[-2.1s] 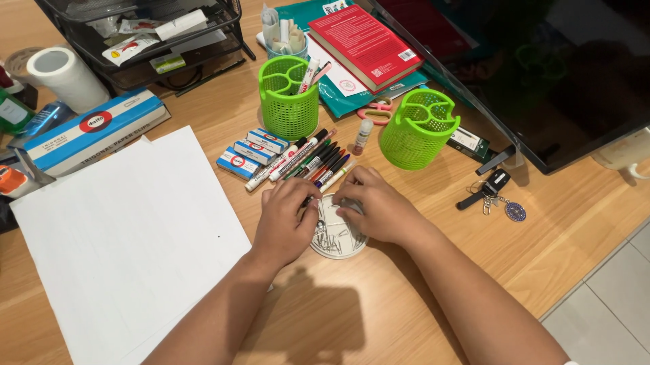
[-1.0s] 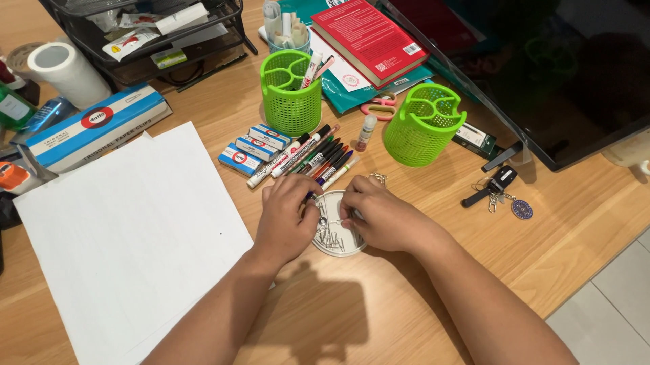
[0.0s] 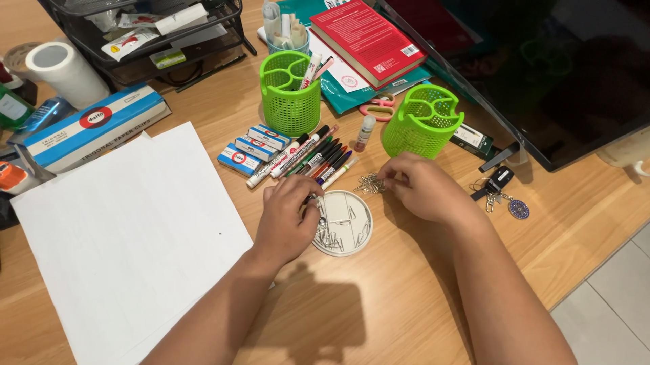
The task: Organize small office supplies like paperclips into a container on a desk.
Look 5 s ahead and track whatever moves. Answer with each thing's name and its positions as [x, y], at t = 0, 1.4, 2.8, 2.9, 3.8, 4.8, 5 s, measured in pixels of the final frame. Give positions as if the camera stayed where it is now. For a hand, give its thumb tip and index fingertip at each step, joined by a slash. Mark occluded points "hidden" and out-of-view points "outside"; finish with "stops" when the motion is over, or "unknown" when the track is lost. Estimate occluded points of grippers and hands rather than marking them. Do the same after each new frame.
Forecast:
right hand: [388, 184]/[383, 179] [383, 201]/[382, 197] [366, 214]/[361, 196] [367, 213]/[362, 195] [364, 191]/[361, 186] [360, 206]/[355, 191] [358, 211]/[354, 190]

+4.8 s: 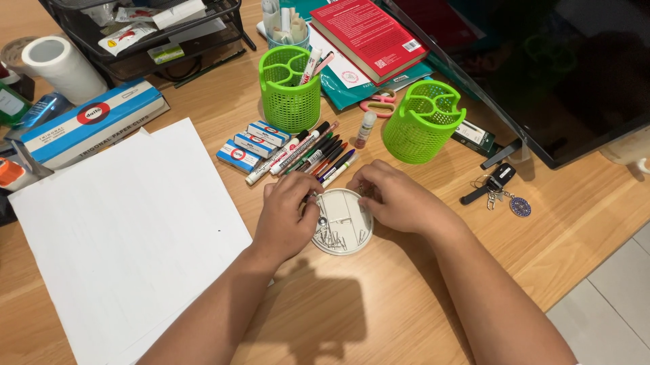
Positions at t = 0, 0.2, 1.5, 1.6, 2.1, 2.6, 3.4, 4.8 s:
left hand: [311, 201]/[323, 196] [312, 202]/[324, 195] [310, 203]/[322, 196] [310, 203]/[321, 196] [311, 202]/[322, 195] [311, 202]/[323, 196] [311, 203]/[323, 197] [324, 219]/[326, 217]
right hand: [361, 203]/[356, 188] [358, 208]/[354, 187] [358, 209]/[349, 190] [360, 208]/[351, 190] [377, 254]/[372, 236] [375, 244]/[374, 240] [375, 187]/[371, 183] [380, 236]/[377, 231]

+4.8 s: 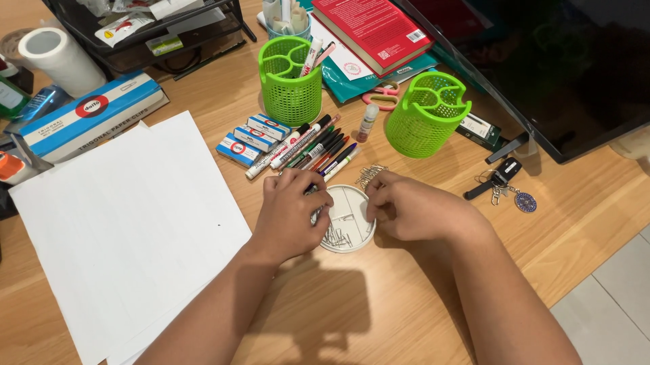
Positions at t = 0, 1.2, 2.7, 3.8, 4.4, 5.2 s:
left hand: [325, 212]/[326, 210] [323, 212]/[323, 210] [304, 190]/[316, 178] stops
right hand: [381, 230]/[378, 225] [372, 238]/[370, 233] [383, 176]/[380, 173] [354, 239]/[348, 230] [357, 260]/[353, 248] [360, 252]/[357, 240]

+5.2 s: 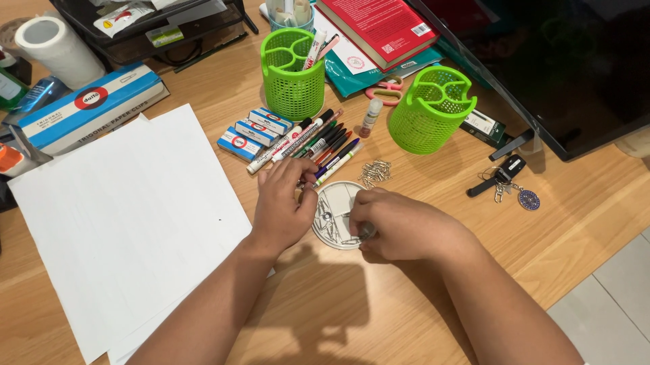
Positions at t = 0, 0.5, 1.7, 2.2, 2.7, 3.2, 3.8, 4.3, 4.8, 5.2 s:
silver paperclip: [350, 241] [352, 242] [411, 323] hidden hidden hidden hidden hidden [365, 256] hidden
left hand: [308, 187]/[317, 175] [308, 187]/[318, 175] [337, 216]/[350, 203] [393, 338]/[393, 337] [376, 294]/[380, 290] [368, 284]/[377, 280] [362, 266]/[371, 261] [353, 262]/[368, 261] [348, 245]/[364, 250] [352, 249]/[359, 249]
right hand: [363, 249]/[360, 236] [363, 246]/[362, 242] [386, 175]/[386, 172] [381, 170]/[378, 172] [381, 166]/[377, 166] [378, 173]/[375, 176] [382, 167]/[379, 168] [386, 168]/[382, 170] [386, 172]/[384, 170] [386, 173]/[383, 176]

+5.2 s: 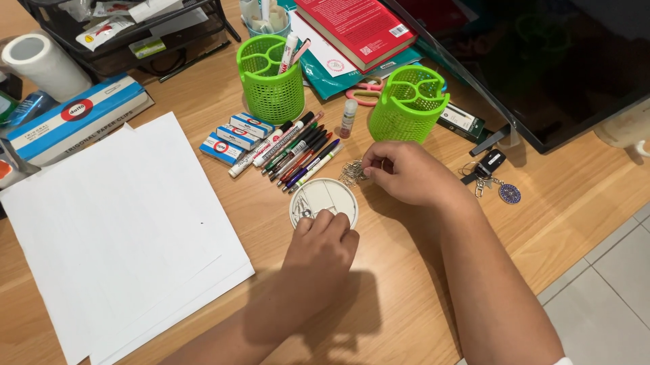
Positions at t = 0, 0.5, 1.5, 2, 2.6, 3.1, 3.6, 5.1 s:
left hand: [338, 247]/[344, 247] [347, 242]/[348, 247] [356, 269]/[370, 249] [278, 187]/[283, 172] [282, 178]/[288, 171] stops
right hand: [368, 170]/[365, 174] [365, 171]/[361, 174] [366, 168]/[363, 171] [363, 179]/[361, 176] [333, 216]/[330, 207] [329, 217]/[331, 210] [359, 175]/[361, 171] [312, 226]/[309, 209]

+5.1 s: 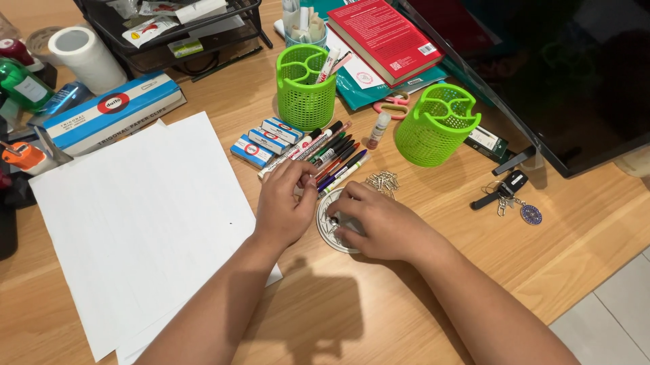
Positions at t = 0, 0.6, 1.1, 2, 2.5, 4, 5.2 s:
right hand: [337, 234]/[334, 216] [339, 234]/[338, 224] [333, 235]/[332, 223] [398, 181]/[395, 174] [389, 186]/[384, 180] [339, 227]/[341, 221] [384, 179]/[378, 174]

